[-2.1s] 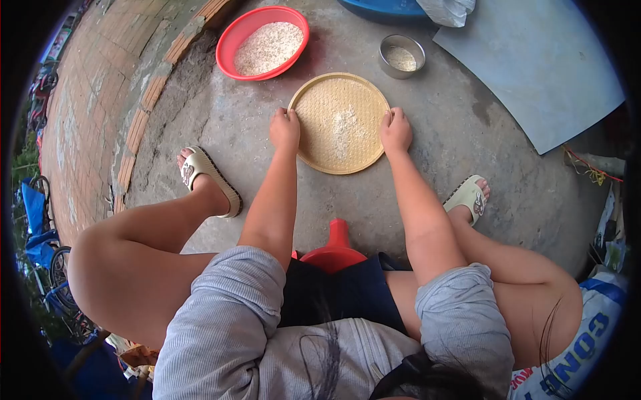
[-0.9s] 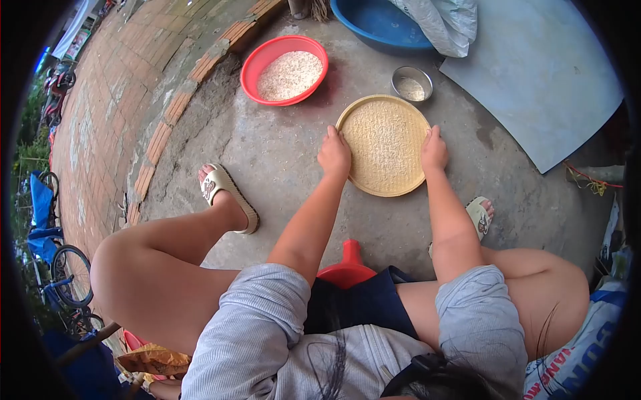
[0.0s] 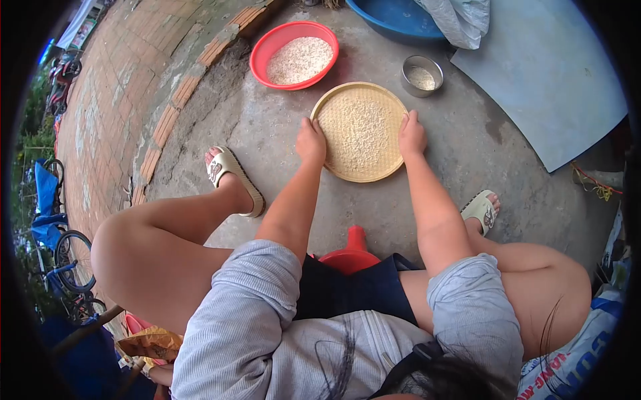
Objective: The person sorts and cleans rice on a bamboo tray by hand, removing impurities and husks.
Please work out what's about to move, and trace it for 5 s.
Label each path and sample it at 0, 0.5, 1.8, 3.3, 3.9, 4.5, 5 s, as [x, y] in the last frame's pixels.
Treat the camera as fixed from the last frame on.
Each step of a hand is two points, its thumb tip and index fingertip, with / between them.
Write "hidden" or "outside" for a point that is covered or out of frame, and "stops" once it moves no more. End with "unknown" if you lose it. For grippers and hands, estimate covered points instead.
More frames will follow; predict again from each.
left hand: [316, 120]/[310, 127] [303, 124]/[298, 129] [379, 124]/[378, 114] [368, 99]/[369, 97] [384, 126]/[384, 123] [387, 88]/[386, 85] [360, 132]/[360, 119]
right hand: [405, 115]/[410, 118] [393, 116]/[398, 119] [404, 129]/[406, 126] [415, 58]/[420, 53] [403, 105]/[402, 104] [399, 83]/[392, 81] [406, 90]/[406, 87]

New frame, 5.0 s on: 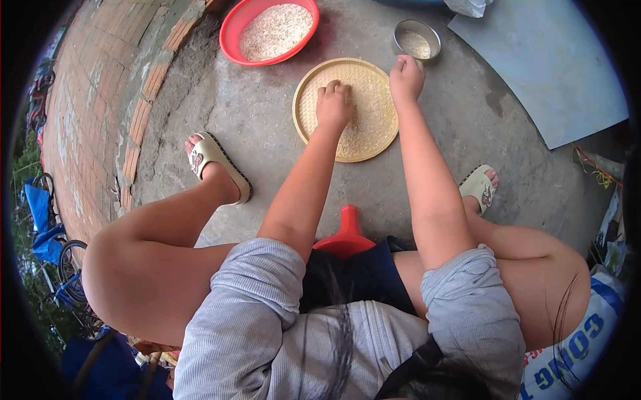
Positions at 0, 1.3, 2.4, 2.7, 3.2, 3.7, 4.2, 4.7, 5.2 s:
left hand: [348, 107]/[347, 93] [333, 63]/[332, 59] [349, 82]/[349, 81] [358, 62]/[356, 58] [352, 77]/[349, 66] [348, 81]/[346, 81] [361, 58]/[359, 55] [358, 97]/[360, 95] [370, 113]/[368, 112]
right hand: [399, 60]/[399, 56] [414, 39]/[401, 33] [376, 61]/[372, 62] [369, 53]/[352, 55] [415, 32]/[423, 31] [414, 57]/[414, 54] [391, 60]/[381, 57] [415, 40]/[431, 30] [405, 66]/[410, 66]

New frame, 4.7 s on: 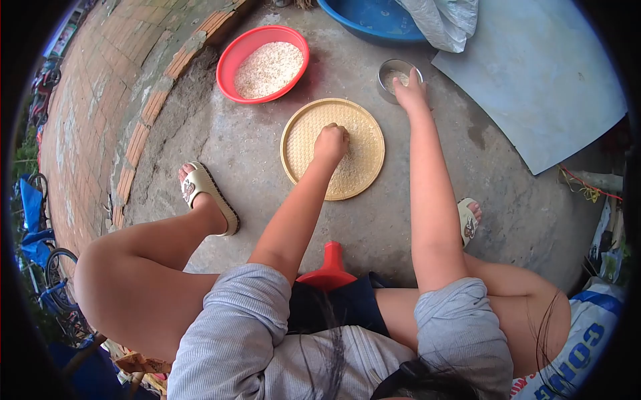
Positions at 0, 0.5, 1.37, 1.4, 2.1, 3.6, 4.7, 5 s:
round woven bamboo tray: [333, 149] [333, 149] [333, 149] [333, 149] [333, 149] [335, 153] [336, 147] [352, 150]
left hand: [343, 137]/[344, 135] [354, 152]/[352, 151] [366, 129]/[368, 122] [367, 131]/[369, 124] [368, 155]/[371, 154] [294, 133]/[287, 132] [292, 110]/[292, 108] [304, 115]/[300, 114]
right hand: [397, 80]/[413, 69] [388, 106]/[393, 106] [405, 63]/[400, 66] [403, 60]/[400, 63] [398, 118]/[396, 119] [369, 135]/[382, 129] [390, 141]/[398, 134] [401, 141]/[409, 135]

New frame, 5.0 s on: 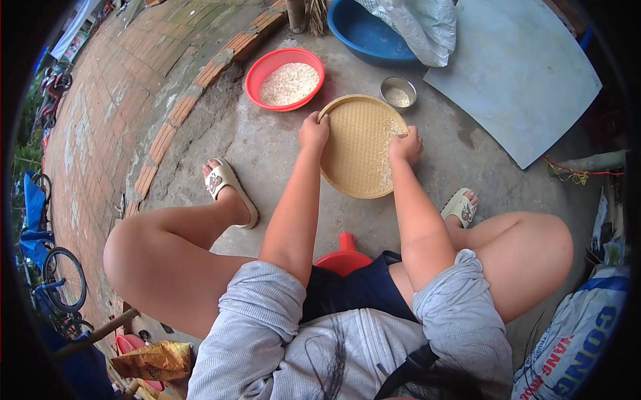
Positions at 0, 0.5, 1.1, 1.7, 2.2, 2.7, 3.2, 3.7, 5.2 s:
round woven bamboo tray: [363, 146] [350, 137] [278, 89] [268, 74] [314, 73] [373, 92] [342, 70] [295, 115] [296, 116]
red plastic basin of rice: [285, 80] [285, 80] [295, 83] [304, 86] [349, 118] [376, 127] stops
left hand: [325, 115]/[321, 116] [313, 113]/[312, 113] [234, 101]/[236, 100] [239, 87]/[238, 86] [282, 62]/[285, 59] [352, 79]/[354, 69] [316, 68]/[315, 63] [291, 140]/[283, 153] [361, 92]/[372, 94]
right hand: [402, 137]/[408, 132] [393, 121]/[396, 116] [336, 76]/[331, 70] [313, 100]/[316, 100] [376, 122]/[380, 129] [404, 133]/[404, 137] [405, 134]/[407, 134] [399, 135]/[404, 127] [389, 103]/[381, 99]

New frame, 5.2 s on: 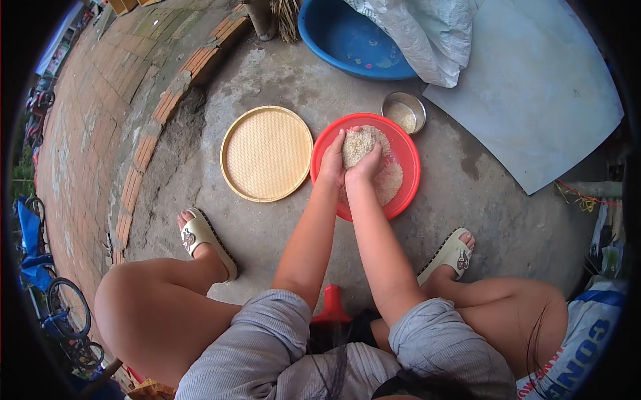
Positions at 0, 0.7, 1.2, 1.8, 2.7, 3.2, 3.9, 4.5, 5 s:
red plastic basin of rice: [367, 167] [367, 167] [367, 167] [367, 167] [358, 161] [240, 80] [221, 93] stops
large blue plastic basin: [359, 37] [359, 37] [359, 37] [359, 37] [359, 37] [359, 37] [331, 81] [498, 184] [489, 185]
left hand: [343, 130]/[357, 130] [313, 131]/[327, 128] [252, 146]/[264, 135] [236, 134]/[244, 140] [318, 182]/[320, 176] [234, 106]/[241, 106] [227, 82]/[255, 75] [447, 170]/[448, 163] [446, 182]/[441, 171]
right hand: [379, 142]/[369, 134] [352, 138]/[339, 130] [286, 138]/[274, 137] [259, 128]/[263, 128] [411, 133]/[408, 139] [390, 62]/[375, 77] [402, 111]/[405, 108] [570, 227]/[570, 226] [426, 172]/[445, 141]

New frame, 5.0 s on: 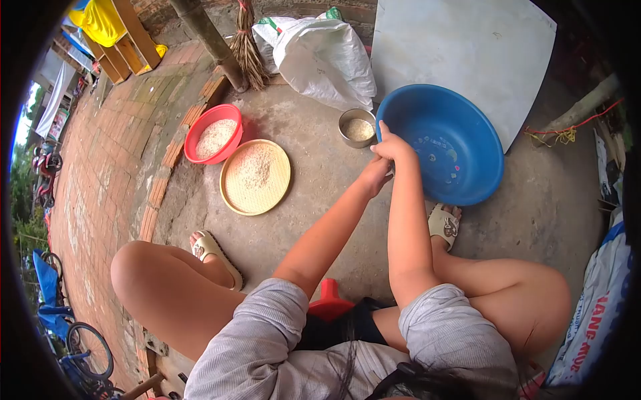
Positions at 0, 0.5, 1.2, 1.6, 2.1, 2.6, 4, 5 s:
round woven bamboo tray: [255, 177] [255, 177] [279, 186] [304, 189] [316, 186] [306, 172] [290, 181] [271, 177]
left hand: [392, 152]/[390, 148] [237, 185]/[226, 181] [311, 203]/[311, 188] [315, 194]/[318, 188] [278, 188]/[274, 187] [260, 165]/[265, 172] [243, 180]/[250, 184] [228, 182]/[237, 183]
right hand: [371, 149]/[383, 122] [325, 133]/[331, 114] [382, 159]/[379, 155] [365, 156]/[365, 156] [360, 171]/[360, 174] [359, 162]/[358, 169] [338, 162]/[332, 168] [318, 151]/[315, 158]

